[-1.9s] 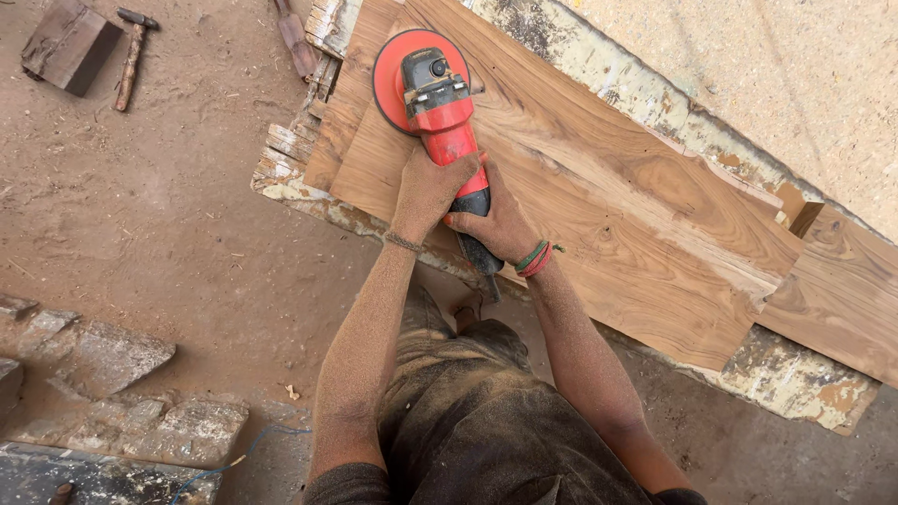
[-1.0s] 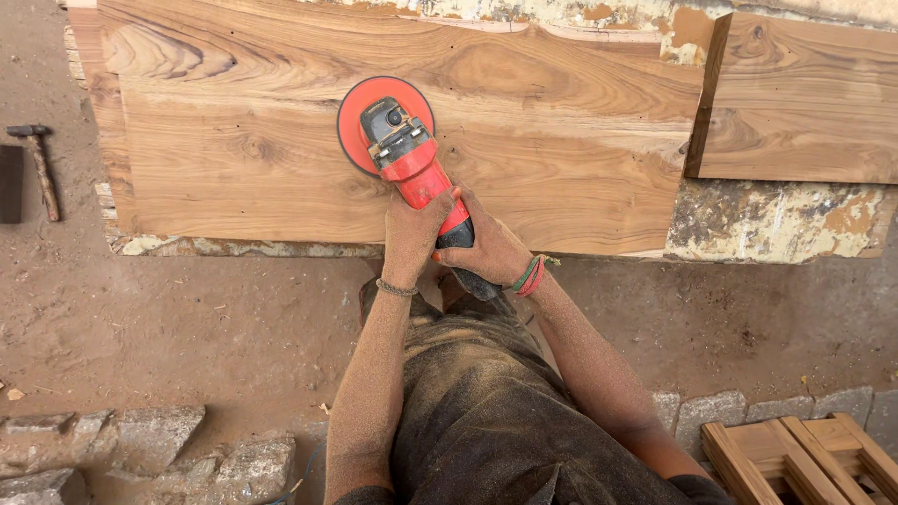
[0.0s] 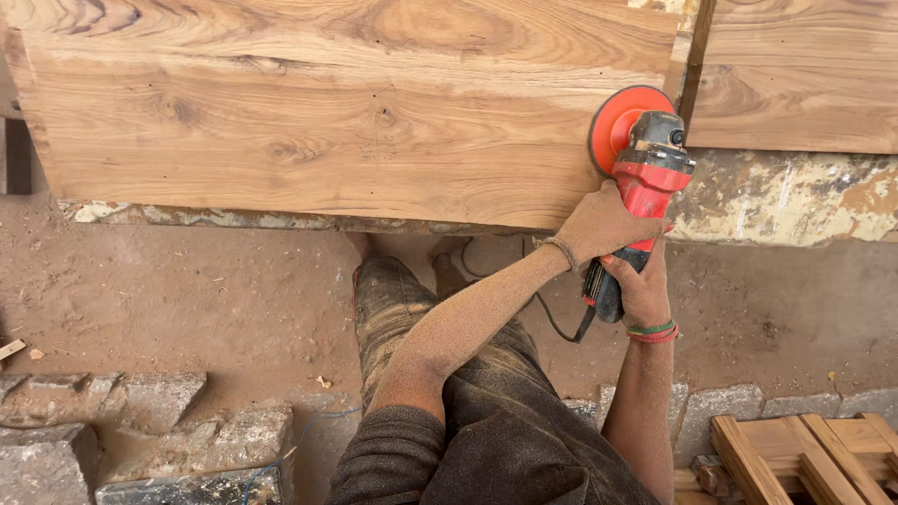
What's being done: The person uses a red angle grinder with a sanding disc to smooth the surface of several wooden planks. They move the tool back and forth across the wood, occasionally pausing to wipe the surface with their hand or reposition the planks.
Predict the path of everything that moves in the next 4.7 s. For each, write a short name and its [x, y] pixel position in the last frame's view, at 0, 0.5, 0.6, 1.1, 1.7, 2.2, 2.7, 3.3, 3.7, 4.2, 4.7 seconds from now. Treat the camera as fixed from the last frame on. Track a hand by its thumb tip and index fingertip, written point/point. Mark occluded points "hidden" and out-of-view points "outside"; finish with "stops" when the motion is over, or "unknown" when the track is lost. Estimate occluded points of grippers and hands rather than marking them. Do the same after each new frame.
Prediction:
red angle grinder with sanding disc: [647, 182] [281, 126] [184, 141] [335, 244] [653, 283] [536, 265] [557, 205] [551, 152] [447, 153] [645, 176] [398, 130]
left hand: [668, 229]/[619, 199] [305, 150]/[298, 140] [216, 153]/[212, 148] [378, 260]/[358, 234] [668, 322]/[630, 279] [570, 302]/[534, 268] [584, 238]/[544, 205] [583, 187]/[551, 171] [485, 178]/[461, 167] [666, 216]/[615, 184] [428, 163]/[392, 137]
right hand: [605, 253]/[633, 217] [298, 217]/[326, 138] [231, 229]/[254, 157] [367, 323]/[378, 244] [608, 340]/[637, 310] [520, 337]/[550, 287] [528, 274]/[560, 229] [535, 241]/[568, 191] [464, 244]/[485, 183] [610, 243]/[633, 209] [387, 216]/[415, 159]

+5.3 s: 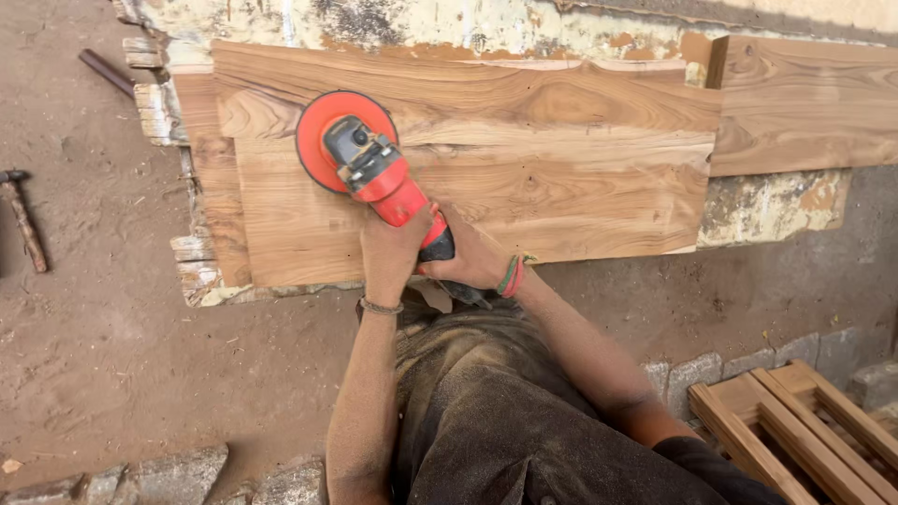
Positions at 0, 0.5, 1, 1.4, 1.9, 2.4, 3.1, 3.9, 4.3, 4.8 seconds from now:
red angle grinder with sanding disc: [386, 185] [637, 208] [721, 199] [805, 221] [813, 203] [756, 307] [744, 298] [725, 288] [746, 285] [760, 306]
wide wooden plank with pale streak: [470, 161] [470, 161] [470, 161] [470, 161] [470, 161] [422, 152] [524, 155] [700, 148] [758, 126] [873, 103]
left hand: [432, 206]/[406, 202] [671, 242]/[652, 214] [783, 239]/[754, 213] [826, 257]/[809, 233] [793, 249]/[760, 213] [219, 112]/[201, 166] [378, 167]/[307, 198] [576, 201]/[534, 149] [651, 246]/[661, 185] [739, 186]/[756, 134]
right hand: [420, 272]/[428, 201] [684, 337]/[642, 269] [691, 323]/[688, 257] [836, 322]/[761, 283] [777, 273]/[741, 242] [719, 329]/[710, 328] [713, 324]/[705, 326] [694, 309]/[691, 314] [718, 305]/[713, 308] [734, 325]/[726, 329]

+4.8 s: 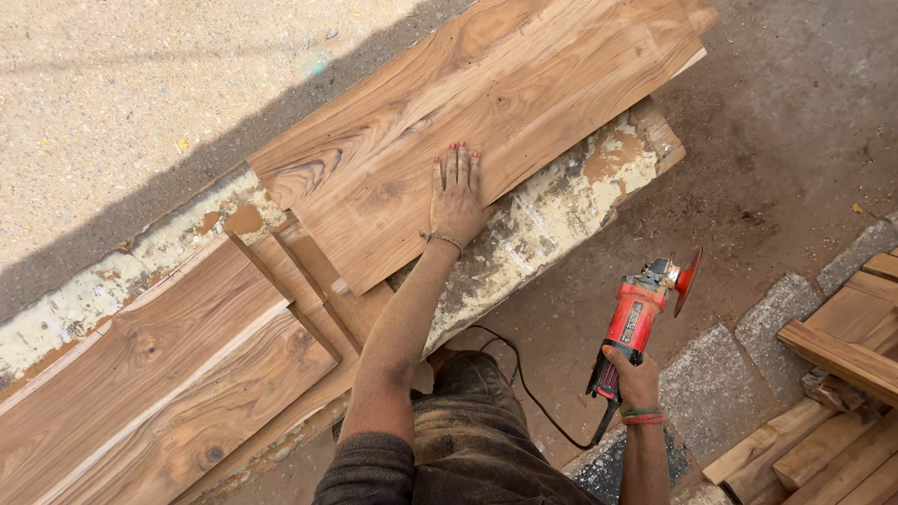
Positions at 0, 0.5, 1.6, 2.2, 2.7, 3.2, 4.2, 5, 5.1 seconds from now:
red angle grinder with sanding disc: [643, 302] [614, 290] [510, 351] [530, 358] [563, 342] [613, 330] [619, 314] [536, 303] [513, 306]
wide wooden plank with pale streak: [477, 112] [470, 87] [477, 137] stops
knotty wooden plank with white stripe: [147, 393] [147, 393] [201, 352] [232, 310] [313, 212] [436, 116] [505, 54] [444, 35] [444, 35]
two-tone wooden plank with pen marks: [288, 414] [288, 414] [288, 414] [288, 414] [288, 414] [288, 414] [288, 414] [288, 414] [147, 356]
left hand: [503, 208]/[475, 149] [497, 178]/[470, 139] outside [76, 472]/outside [200, 363]/[140, 405] [339, 244]/[262, 259] [485, 160]/[455, 94] [237, 251]/[181, 218] [207, 236]/[157, 211]
right hand: [608, 347]/[614, 346] [591, 337]/[597, 333] [493, 405]/[499, 399] [511, 412]/[520, 407] [541, 396]/[549, 392] [587, 376]/[589, 378] [594, 359]/[596, 362] [525, 352]/[528, 345] [502, 360]/[508, 350]

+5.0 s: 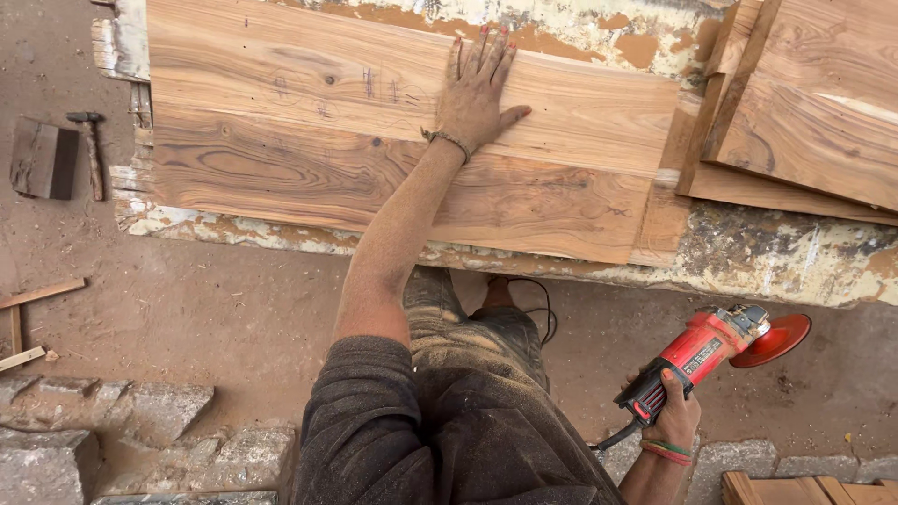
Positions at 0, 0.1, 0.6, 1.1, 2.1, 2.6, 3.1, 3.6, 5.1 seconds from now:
red angle grinder with sanding disc: [709, 344] [698, 333] [661, 305] [709, 295] [764, 293] [566, 298] [422, 280] [369, 289] [505, 274]
two-tone wooden plank with pen marks: [400, 133] [397, 135] [391, 126] [416, 148] [443, 151] [412, 154] stops
left hand: [532, 112]/[512, 45] [524, 80]/[499, 22] [513, 72]/[486, 30] [508, 107]/[479, 68] [587, 277]/[569, 217] [538, 328]/[598, 287] [411, 325]/[446, 273] [397, 334]/[398, 289] [524, 325]/[532, 292]
right hand: [669, 372]/[660, 367] [654, 366]/[647, 360] [614, 346]/[616, 343] [658, 334]/[660, 334] [721, 339]/[712, 328] [577, 375]/[554, 323] [415, 359]/[460, 298] [402, 375]/[429, 300] [469, 377]/[520, 326]

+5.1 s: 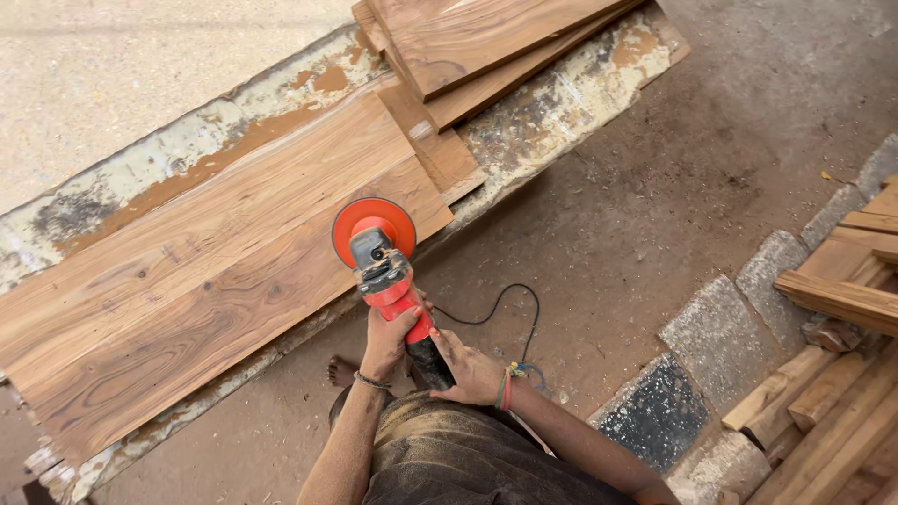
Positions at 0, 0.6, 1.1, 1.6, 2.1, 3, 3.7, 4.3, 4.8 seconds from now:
red angle grinder with sanding disc: [389, 288] [391, 274] [427, 226] [432, 219] [432, 216] [378, 238] [198, 340] [159, 347] [152, 344]
left hand: [419, 311]/[416, 286] [416, 287]/[398, 275] [453, 238]/[450, 239] [456, 232]/[447, 234] [456, 223]/[442, 222] [402, 245]/[390, 246] [217, 339]/[219, 335] [170, 345]/[184, 337] [164, 343]/[178, 337]
right hand: [430, 395]/[435, 322] [403, 350]/[424, 284] [437, 293]/[461, 231] [444, 287]/[467, 233] [445, 279]/[467, 224] [398, 304]/[417, 242] [246, 393]/[237, 322] [210, 394]/[193, 327] [194, 392]/[189, 322]

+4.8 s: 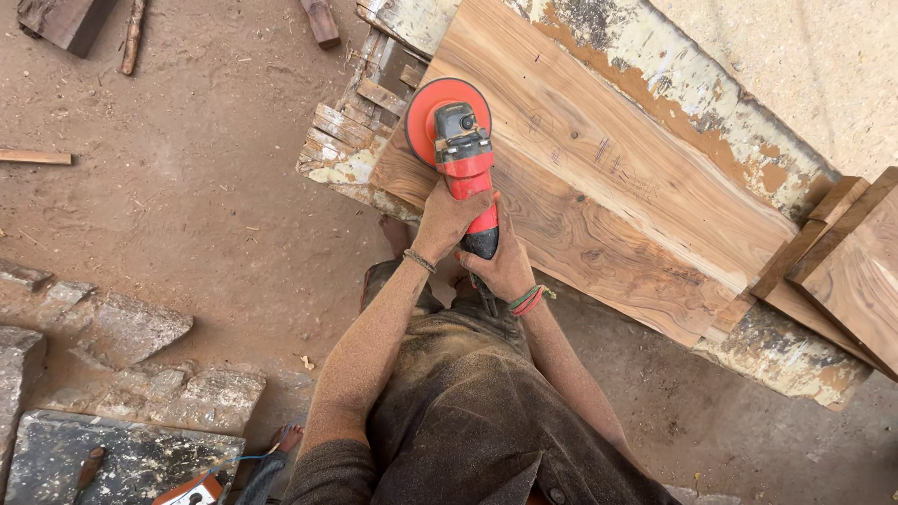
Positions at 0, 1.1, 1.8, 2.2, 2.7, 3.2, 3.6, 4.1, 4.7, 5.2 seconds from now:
red angle grinder with sanding disc: [463, 166] [618, 275] [741, 348] [708, 329] [540, 254] [563, 247] [540, 283] [515, 253] [701, 344] [504, 241]
left hand: [492, 195]/[476, 180] [640, 305]/[628, 292] [754, 381]/[723, 347] [721, 363]/[681, 327] [564, 286]/[547, 269] [584, 280]/[555, 250] [565, 313]/[542, 275] [541, 281]/[527, 267] [708, 376]/[670, 337] [532, 270]/[518, 255]
right hand: [463, 256]/[508, 190] [594, 350]/[637, 302] [703, 398]/[739, 372] [665, 381]/[707, 355] [522, 330]/[568, 279] [532, 321]/[583, 280] [511, 347]/[555, 303] [508, 332]/[548, 280] [654, 384]/[686, 367] [493, 320]/[537, 269]

